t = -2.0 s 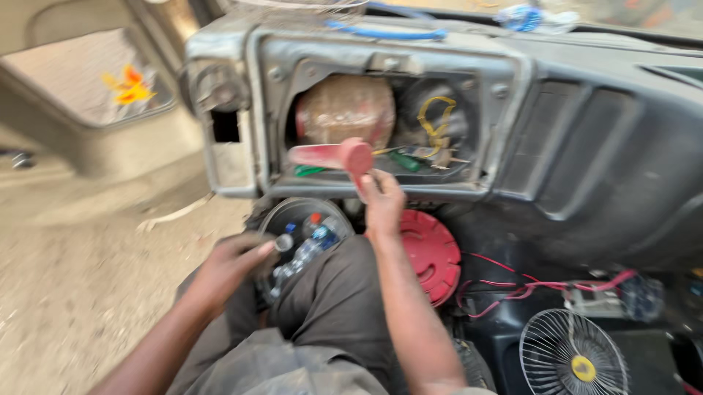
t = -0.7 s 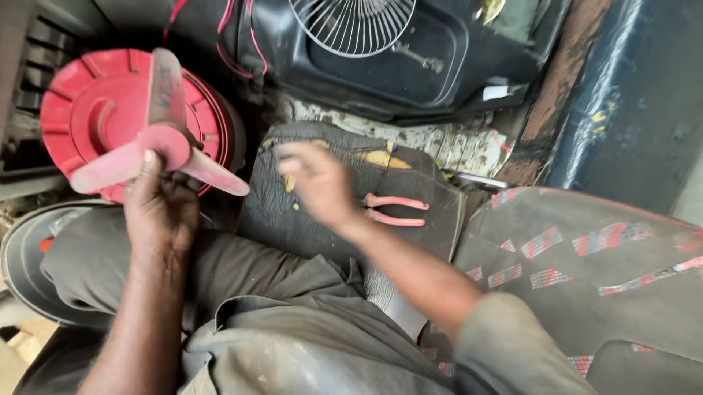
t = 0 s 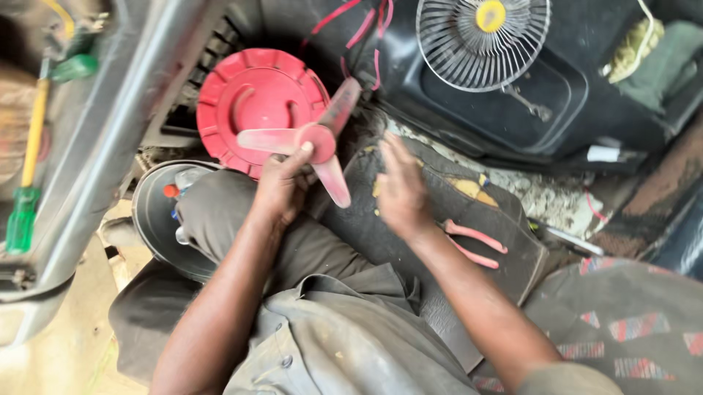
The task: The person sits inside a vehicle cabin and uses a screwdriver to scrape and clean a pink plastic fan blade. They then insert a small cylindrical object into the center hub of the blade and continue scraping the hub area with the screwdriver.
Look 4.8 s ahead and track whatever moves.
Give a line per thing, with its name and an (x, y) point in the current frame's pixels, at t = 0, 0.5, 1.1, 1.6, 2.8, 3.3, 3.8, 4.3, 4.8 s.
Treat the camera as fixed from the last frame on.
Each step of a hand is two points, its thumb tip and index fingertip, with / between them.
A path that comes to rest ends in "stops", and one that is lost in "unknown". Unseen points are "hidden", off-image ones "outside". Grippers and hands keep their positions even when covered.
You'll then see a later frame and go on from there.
pink three-blade fan propeller: (315, 143) (314, 139) (319, 138) (316, 133) (298, 97) (276, 130) (268, 135) stops
long screwdriver with yellow shaft and green handle: (34, 143) (34, 143) (34, 143) (34, 143) (112, 123) (27, 119) (325, 186) (342, 187) (347, 178)
left hand: (308, 147)/(313, 146) (306, 139)/(319, 135) (310, 138)/(321, 132) (308, 133)/(320, 126) (288, 135)/(296, 124) (273, 119)/(285, 112) (254, 126)/(276, 120) (259, 129)/(282, 127) (257, 129)/(282, 127)
right hand: (387, 176)/(384, 148) (347, 136)/(320, 109) (383, 115)/(362, 74) (369, 117)/(352, 67) (112, 80)/(115, 85) outside (342, 169)/(333, 144) (350, 160)/(341, 138) (358, 153)/(350, 132)

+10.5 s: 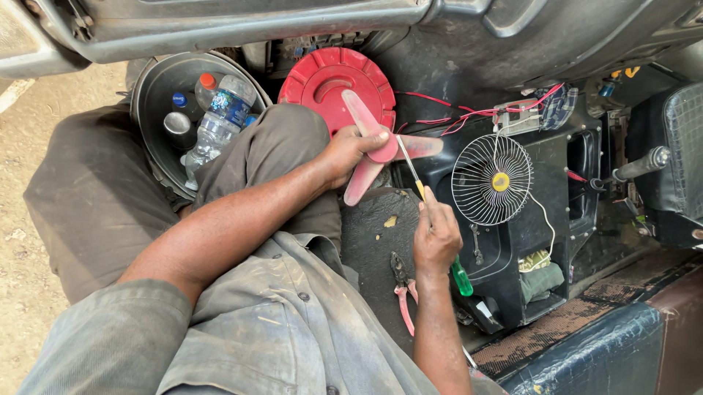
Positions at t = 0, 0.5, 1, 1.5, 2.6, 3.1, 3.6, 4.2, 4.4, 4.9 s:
pink three-blade fan propeller: (381, 146) (390, 169) (419, 165) (387, 152) (380, 141) (378, 145) (379, 144) (378, 145) (375, 145) (373, 149)
long screwdriver with yellow shaft and green handle: (432, 214) (459, 180) (482, 144) (451, 166) (419, 202) (416, 204) (420, 206) (431, 202) (429, 202) (434, 210)
left hand: (384, 137)/(390, 140) (396, 175)/(401, 158) (397, 165)/(385, 129) (393, 147)/(396, 145) (384, 130)/(389, 127) (384, 131)/(391, 130) (383, 130)/(388, 127) stops
right hand: (423, 207)/(429, 190) (436, 172)/(449, 157) (456, 136)/(462, 130) (440, 144)/(437, 145) (416, 191)/(420, 172) (415, 190)/(412, 172) (419, 195)/(416, 178) (432, 192)/(433, 176) (430, 194)/(431, 179) (439, 198)/(439, 185)

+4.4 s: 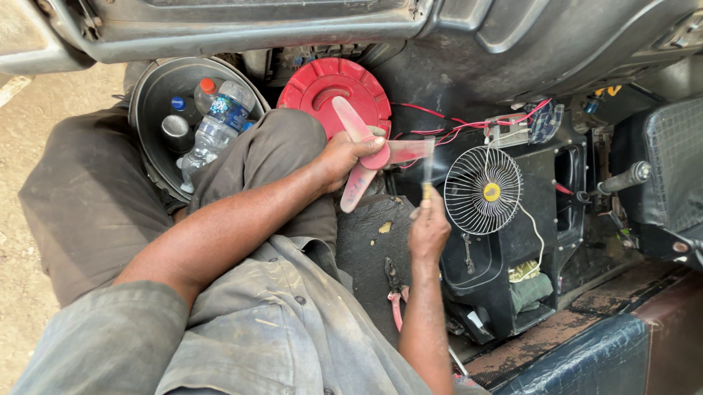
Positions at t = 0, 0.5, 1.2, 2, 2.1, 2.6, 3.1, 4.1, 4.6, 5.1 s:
pink three-blade fan propeller: (373, 153) (372, 156) (375, 152) (393, 175) (393, 174) (392, 175) (392, 176) (386, 163) (385, 165) (386, 175)
long screwdriver with yellow shaft and green handle: (426, 208) (431, 217) (430, 221) (433, 241) (444, 236) (465, 242) (477, 245) (425, 234) (445, 233) (471, 250)
left hand: (381, 140)/(385, 136) (379, 142)/(383, 136) (381, 144)/(385, 138) (386, 192)/(409, 182) (386, 193)/(409, 184) (387, 196)/(409, 190) (385, 202)/(408, 194) (380, 180)/(403, 166) (380, 186)/(403, 175) (381, 192)/(405, 185)
right hand: (427, 201)/(428, 187) (436, 205)/(436, 192) (430, 211)/(430, 201) (430, 225)/(429, 220) (444, 222)/(443, 217) (464, 219)/(467, 216) (469, 221)/(472, 213) (422, 220)/(428, 205) (439, 216)/(442, 208) (466, 219)/(470, 211)

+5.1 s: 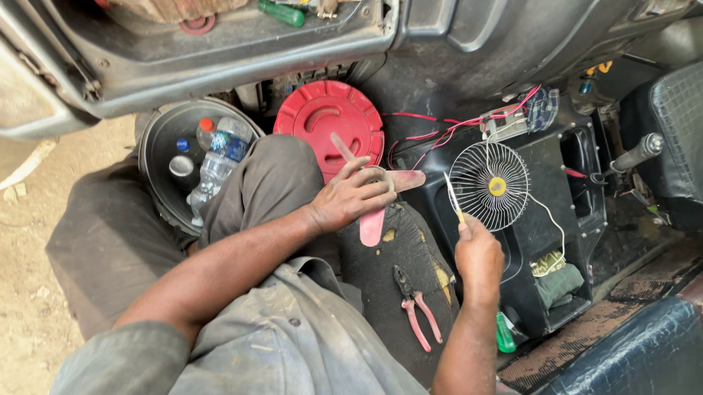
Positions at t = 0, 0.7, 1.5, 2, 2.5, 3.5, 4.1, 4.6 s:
pink three-blade fan propeller: (375, 184) (376, 185) (383, 185) (398, 154) (380, 176) (375, 173) (377, 173) (377, 166)
long screwdriver with yellow shaft and green handle: (472, 247) (445, 245) (405, 225) (430, 202) (439, 200) (457, 182) (453, 161) (411, 283)
left hand: (373, 202)/(394, 192) (375, 206)/(396, 197) (374, 201)/(397, 183) (370, 160)/(374, 147) (372, 168)/(378, 165) (366, 185)/(379, 168) (374, 183)/(382, 166) (375, 173)/(378, 169)
right hand: (463, 217)/(467, 208) (432, 228)/(433, 215) (389, 212)/(383, 214) (410, 194)/(403, 190) (416, 190)/(417, 182) (428, 170)/(434, 161) (434, 166)/(441, 154) (405, 274)/(405, 279)

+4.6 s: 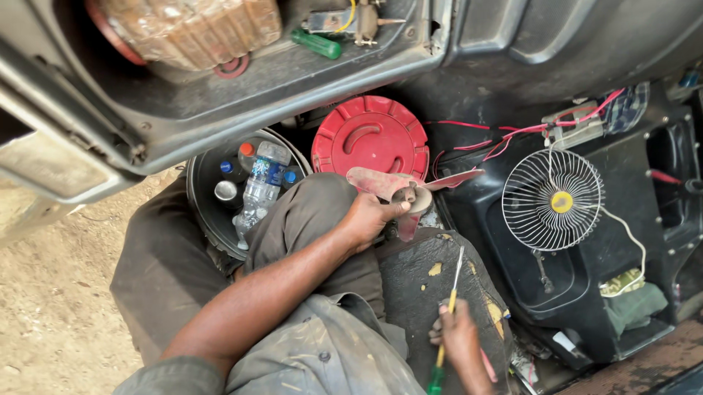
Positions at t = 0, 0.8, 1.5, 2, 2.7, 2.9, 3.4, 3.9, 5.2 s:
pink three-blade fan propeller: (410, 199) (402, 177) (392, 174) (400, 186) (409, 189) (409, 190) (471, 201) (482, 253) (483, 252)
long screwdriver with yellow shaft and green handle: (447, 324) (434, 345) (441, 347) (433, 333) (419, 307) stops
small motor with yellow wires: (351, 22) (351, 22) (351, 22) (351, 22) (351, 22) (351, 22) (351, 22) (355, 43) (396, 163)
left hand: (408, 207)/(410, 201) (401, 186)/(399, 174) (393, 183)/(390, 165) (399, 199)/(395, 189) (406, 204)/(407, 175) (407, 204)/(408, 177) (394, 206)/(395, 181) (329, 64)/(341, 37) (387, 176)/(399, 166)
right hand: (442, 304)/(442, 308) (417, 349)/(430, 340) (422, 347)/(442, 352) (421, 243)/(429, 234) (411, 198)/(416, 185) (412, 198)/(416, 184) (472, 202)/(469, 191) (484, 252)/(484, 249) (484, 251)/(483, 247)

